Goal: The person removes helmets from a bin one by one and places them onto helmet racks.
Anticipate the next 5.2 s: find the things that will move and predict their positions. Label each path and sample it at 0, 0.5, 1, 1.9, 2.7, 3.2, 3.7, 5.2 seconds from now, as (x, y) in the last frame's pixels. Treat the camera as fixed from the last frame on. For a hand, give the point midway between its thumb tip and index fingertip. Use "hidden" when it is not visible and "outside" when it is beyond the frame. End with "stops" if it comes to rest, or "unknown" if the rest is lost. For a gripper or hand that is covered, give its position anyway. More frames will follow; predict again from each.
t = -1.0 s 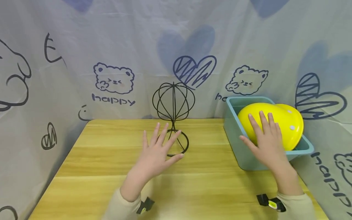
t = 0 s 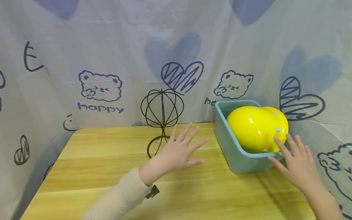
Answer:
left hand: (203, 147) (216, 132) (233, 122) (269, 120) (281, 133) (273, 124) (269, 129) (267, 114)
right hand: (266, 144) (266, 153) (265, 152) (265, 151) stops

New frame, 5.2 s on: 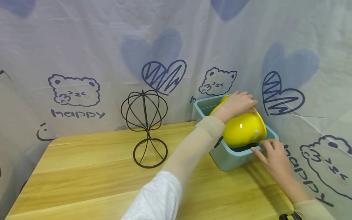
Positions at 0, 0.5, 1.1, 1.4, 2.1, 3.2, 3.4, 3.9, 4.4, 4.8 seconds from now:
yellow hard hat: (239, 122) (241, 122) (237, 116) (237, 113) (229, 97) (217, 97) (215, 98) (210, 101) (205, 102) (198, 102)
left hand: (251, 110) (248, 104) (245, 95) (246, 90) (235, 68) (216, 65) (210, 68) (197, 71) (185, 74) (174, 77)
right hand: (250, 145) (248, 144) (245, 149) (245, 149) (242, 149) (241, 148) stops

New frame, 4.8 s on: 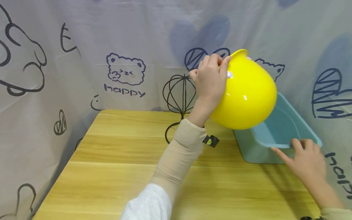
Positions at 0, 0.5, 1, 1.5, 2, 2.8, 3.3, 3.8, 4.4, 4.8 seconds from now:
yellow hard hat: (243, 92) (229, 92) (215, 86) (191, 90) (185, 93) stops
left hand: (222, 65) (207, 66) (182, 65) (158, 74) (151, 83) (150, 87) (152, 88) (153, 89) (155, 85) (156, 87)

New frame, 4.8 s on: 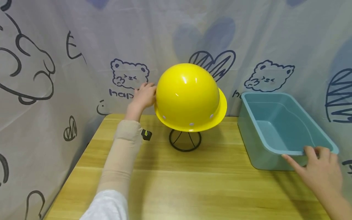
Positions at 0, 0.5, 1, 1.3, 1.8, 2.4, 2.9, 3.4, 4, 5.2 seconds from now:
yellow hard hat: (189, 97) (188, 98) (189, 99) (189, 99) (190, 96) (190, 96) (189, 96) (188, 92) stops
left hand: (160, 91) (159, 83) (173, 80) (174, 86) (178, 81) (184, 91) (185, 93) (188, 80) (191, 75) (163, 98)

